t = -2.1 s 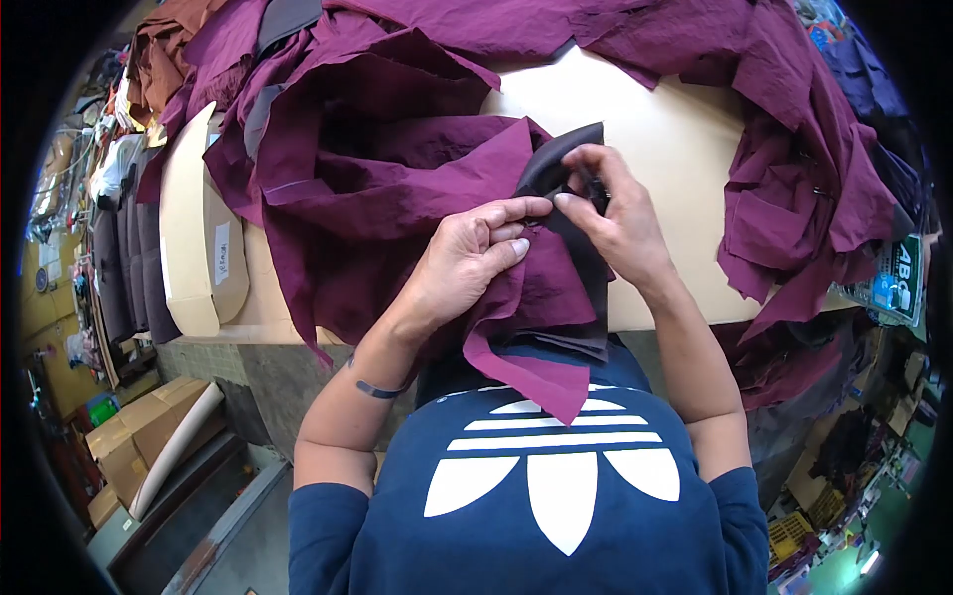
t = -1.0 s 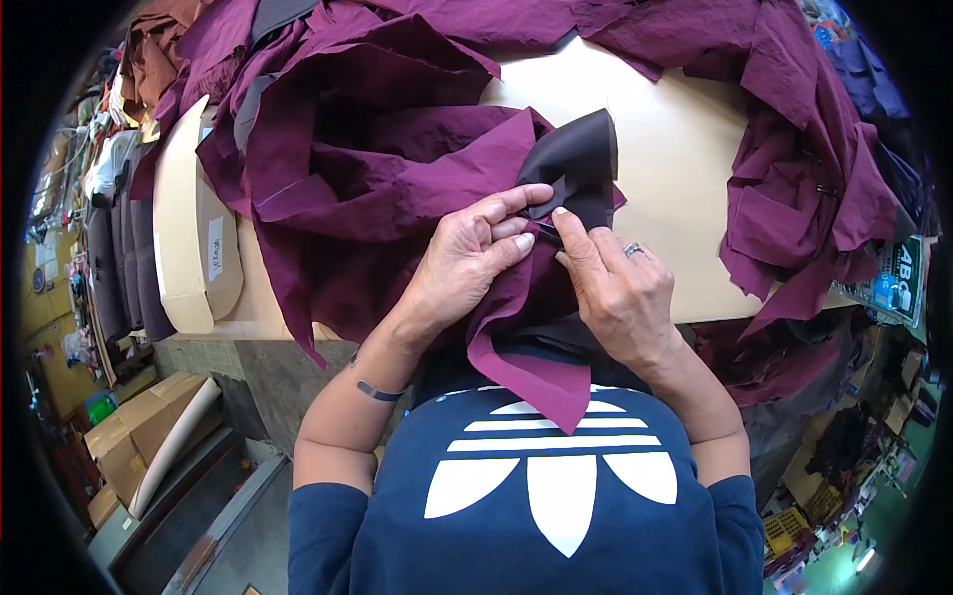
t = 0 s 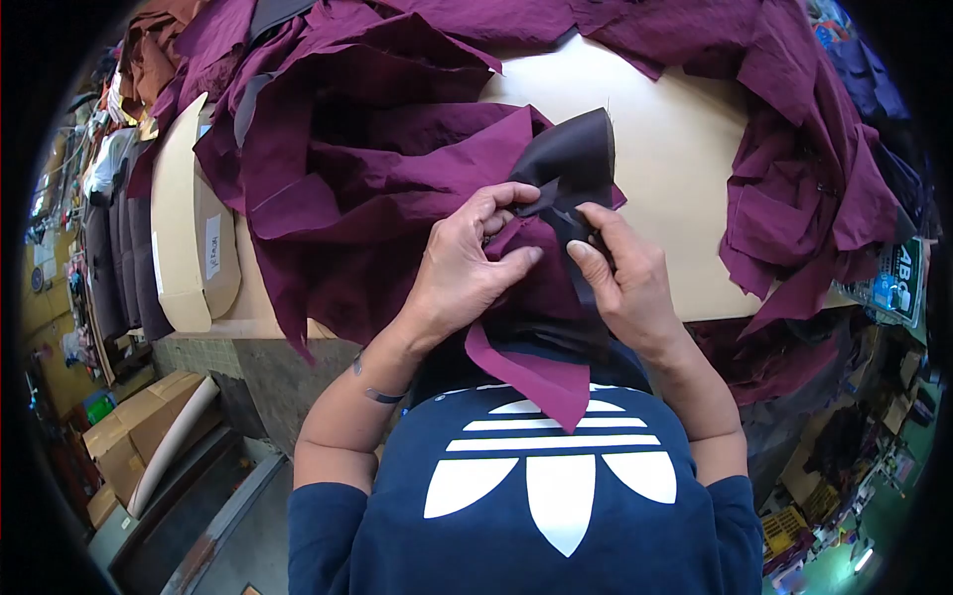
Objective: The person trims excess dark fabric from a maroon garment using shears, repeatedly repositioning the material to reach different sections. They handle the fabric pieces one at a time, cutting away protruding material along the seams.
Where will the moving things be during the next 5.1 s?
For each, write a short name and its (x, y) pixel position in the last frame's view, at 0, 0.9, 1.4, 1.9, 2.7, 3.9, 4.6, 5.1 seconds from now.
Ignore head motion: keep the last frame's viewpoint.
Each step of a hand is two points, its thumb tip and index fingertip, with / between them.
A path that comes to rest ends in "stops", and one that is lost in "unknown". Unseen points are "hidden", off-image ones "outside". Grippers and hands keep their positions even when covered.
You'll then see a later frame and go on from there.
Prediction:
black thread snips: (593, 238) (517, 224) (666, 198) (658, 182) (648, 166) (663, 201) (676, 219) (783, 272)
maroon garment with dark lining: (424, 198) (450, 235) (548, 215) hidden (806, 69) stops
maroon garment with dark lining: (484, 18) (484, 18) (484, 18) outside outside (460, 95) (486, 101) (524, 109)
left hand: (536, 245)/(533, 194) (412, 218)/(456, 180) (306, 157)/(319, 118) unknown
right hand: (571, 245)/(579, 213) (534, 244)/(524, 190) (703, 222)/(697, 188) unknown

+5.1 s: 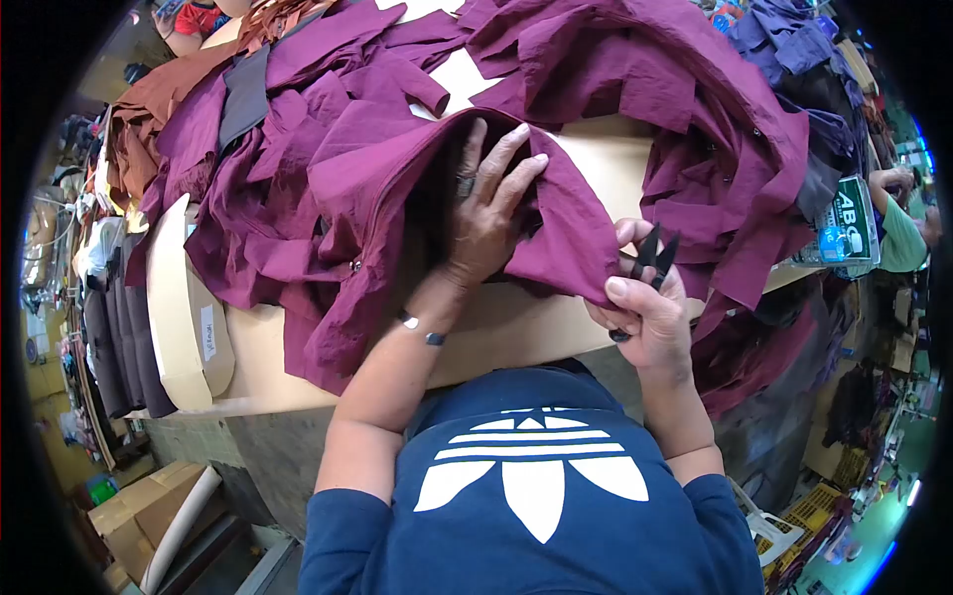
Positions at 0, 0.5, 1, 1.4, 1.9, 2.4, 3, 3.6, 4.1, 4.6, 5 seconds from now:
black thread snips: (646, 265) (629, 218) (573, 250) (571, 212) (538, 214) (539, 345) (537, 273) (522, 267) (510, 265) (509, 266) (546, 272)
maroon garment with dark lining: (417, 201) (435, 233) (401, 245) (412, 225) (404, 224) (395, 223) stops
left hand: (516, 190)/(542, 159) (506, 256)/(500, 242) (493, 281)/(493, 263) (490, 295)/(514, 267) (497, 284)/(482, 289) (490, 274)/(492, 268) (490, 280)/(500, 246) (496, 283)/(504, 247) (497, 283)/(505, 247) (497, 287)/(506, 247) (501, 283)/(492, 236)
right hand: (615, 287)/(622, 235) (616, 199)/(604, 181) (563, 248)/(552, 227) (552, 207)/(537, 194) (527, 223)/(508, 212) (524, 345)/(503, 323) (532, 286)/(528, 245) (534, 279)/(529, 250) (532, 278)/(520, 246) (532, 280)/(520, 249) (543, 281)/(529, 241)

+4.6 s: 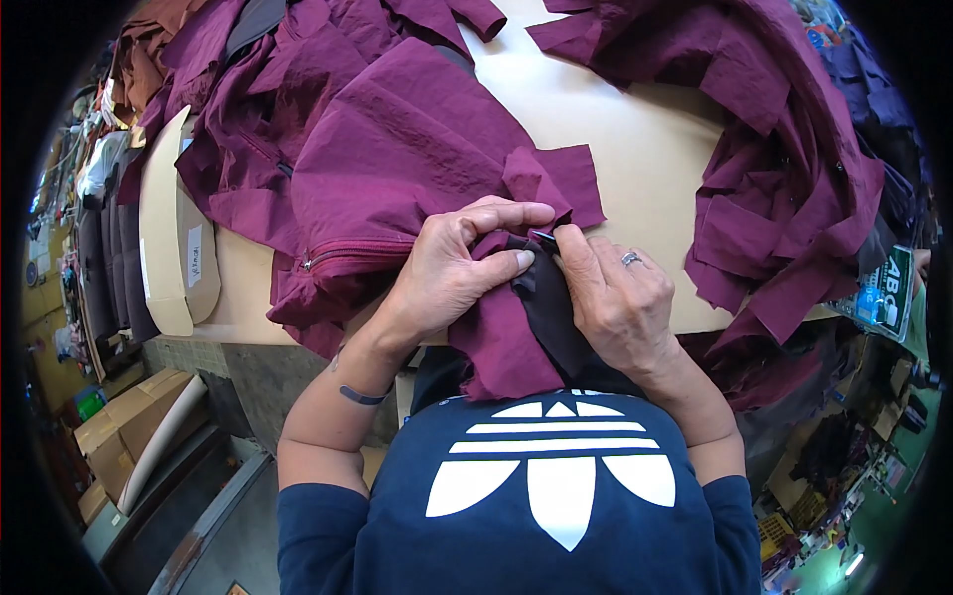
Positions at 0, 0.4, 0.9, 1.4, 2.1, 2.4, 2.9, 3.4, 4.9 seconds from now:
black thread snips: (546, 239) (591, 258) (595, 210) (690, 222) (727, 214) (652, 209) (625, 278) (640, 195) (589, 220)
maroon garment with dark lining: (410, 176) (410, 174) (418, 177) (454, 189) (503, 85) (492, 86) (484, 105) (485, 112) (485, 128)
left hand: (527, 263)/(549, 215) (534, 259)/(533, 196) (542, 278)/(526, 226) (496, 165)/(537, 162) (571, 147)/(580, 112) (581, 160)/(589, 120) (575, 187)/(578, 119) (575, 207)/(590, 136) (572, 247)/(580, 180)
right hand: (571, 262)/(566, 223) (583, 266)/(581, 217) (557, 221)/(575, 231) (629, 192)/(633, 162) (654, 201)/(724, 146) (650, 206)/(664, 134) (593, 280)/(593, 243) (585, 190)/(595, 154) (611, 249)/(609, 204)

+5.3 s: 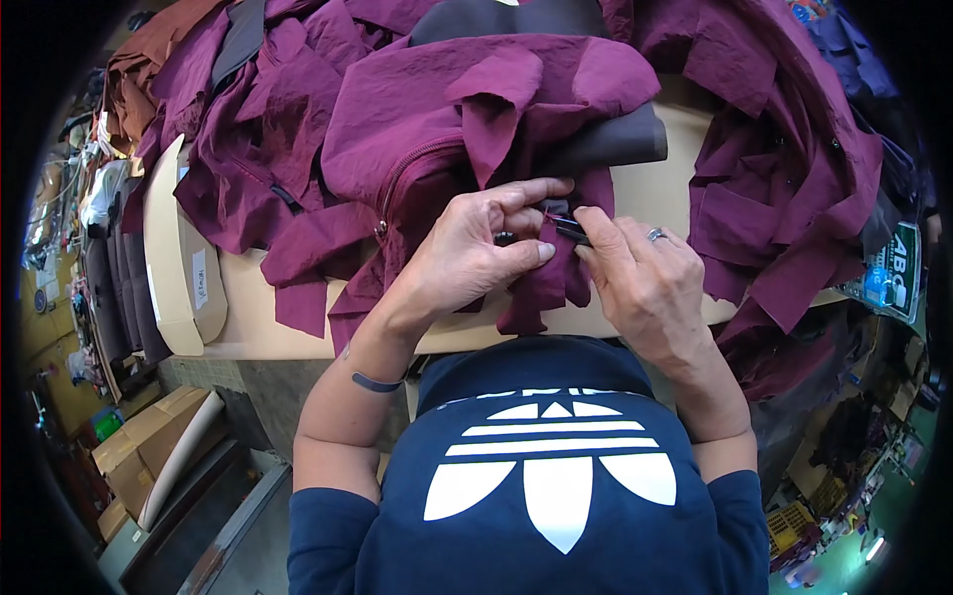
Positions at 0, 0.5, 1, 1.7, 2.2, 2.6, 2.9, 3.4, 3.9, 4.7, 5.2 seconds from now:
black thread snips: (569, 228) (565, 231) (619, 232) (772, 169) outside (496, 355) (668, 333) (688, 251) (558, 399) (639, 224) (606, 183)
maroon garment with dark lining: (454, 141) (460, 144) (463, 145) (505, 130) (390, 159) (438, 106) (478, 115) (472, 234) (425, 194) (397, 208) (416, 200)
left hand: (553, 253)/(562, 187) (554, 259)/(566, 195) (547, 235)/(549, 190) (402, 225)/(380, 189) (343, 249)/(329, 235) (439, 204)/(419, 189) (473, 170)/(516, 122) (414, 425)/(438, 373) (500, 230)/(501, 200) (492, 243)/(520, 223) (483, 289)/(482, 282)
right hand: (596, 251)/(589, 211) (588, 256)/(581, 215) (584, 249)/(601, 214) (730, 153)/(733, 123) outside (505, 307)/(453, 269) (580, 277)/(591, 268) (602, 261)/(593, 236) (556, 355)/(497, 348) (634, 215)/(620, 203) (614, 169)/(573, 153)

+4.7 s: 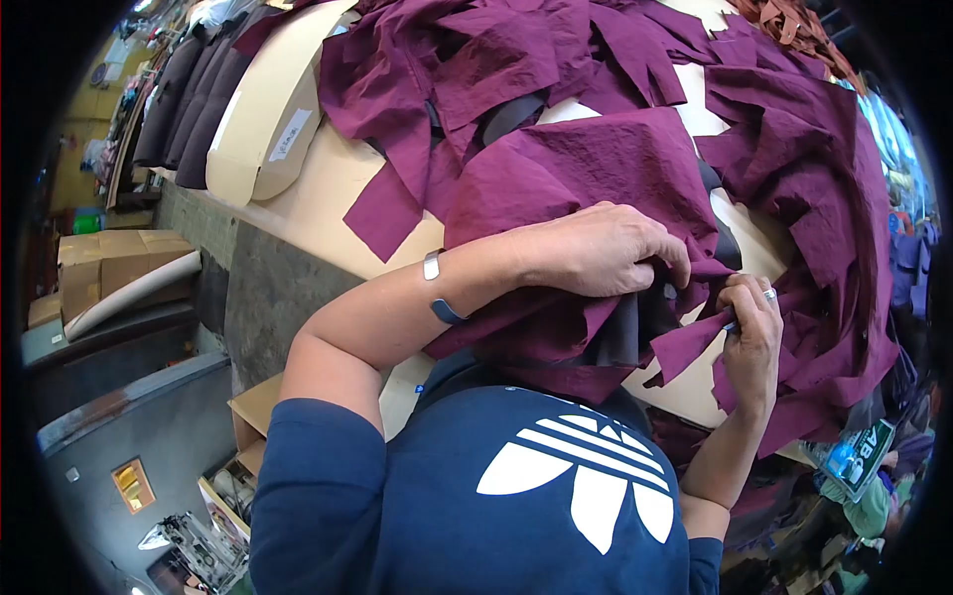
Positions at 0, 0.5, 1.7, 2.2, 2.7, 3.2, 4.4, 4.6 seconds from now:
black thread snips: (733, 321) (727, 282) (674, 353) (660, 283) (636, 307) (654, 286) (648, 279) (669, 294)
maroon garment with dark lining: (573, 201) (606, 208) (623, 204) (632, 195) stops
left hand: (646, 277)/(669, 275) (632, 307)/(628, 301) (634, 268)/(648, 263) (629, 269)/(657, 249) (635, 273)/(653, 251) (638, 282)/(660, 251) (634, 285)/(662, 260) (639, 286)/(660, 241)
right hand: (730, 313)/(731, 301) (734, 275)/(721, 250) (645, 340)/(657, 302) (658, 308)/(678, 265) (645, 328)/(653, 288) (661, 306)/(673, 279) (661, 311)/(668, 275) (676, 310)/(683, 272)

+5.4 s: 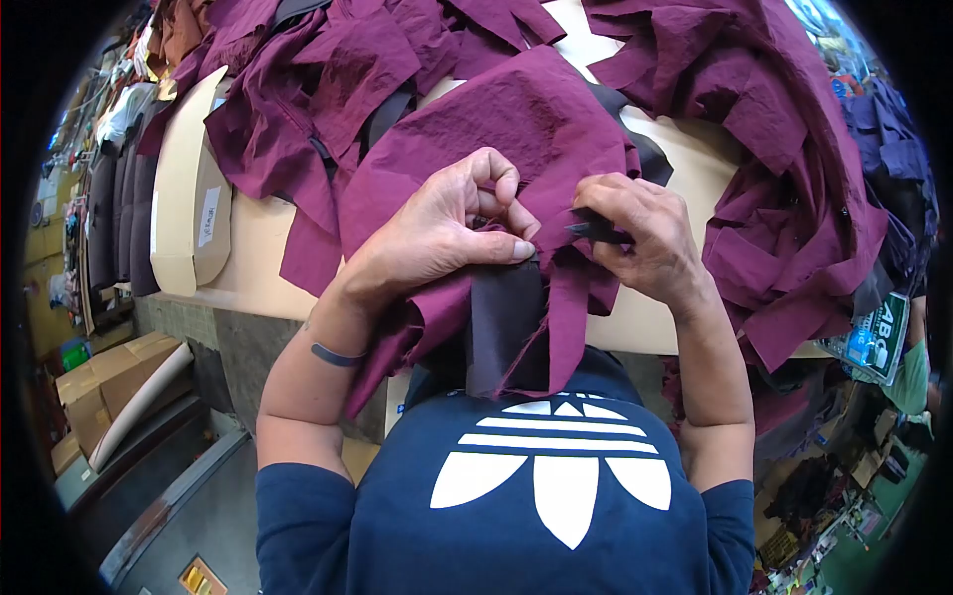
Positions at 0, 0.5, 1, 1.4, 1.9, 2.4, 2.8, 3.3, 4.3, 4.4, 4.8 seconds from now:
black thread snips: (599, 231) (600, 198) (764, 179) (754, 221) (638, 186) (645, 213) (637, 246) (662, 231) (597, 257) (599, 260) (590, 253)
maroon garment with dark lining: (491, 149) (491, 175) (367, 122) (504, 129) (508, 135) (526, 145) stops
left hand: (529, 250)/(507, 198) (532, 304)/(551, 291) (217, 16)/outside (559, 180)/(570, 149) (553, 231)/(569, 203) (583, 274)/(598, 208) (581, 262)/(590, 205) (571, 250)/(590, 203) (575, 259)/(593, 202) stops
right hand: (590, 233)/(578, 199) (571, 204)/(574, 191) (737, 160)/(720, 141) (716, 201)/(704, 186) (613, 180)/(608, 163) (599, 220)/(607, 205) (597, 239)/(606, 227) (645, 245)/(652, 203) (618, 278)/(612, 242) stops

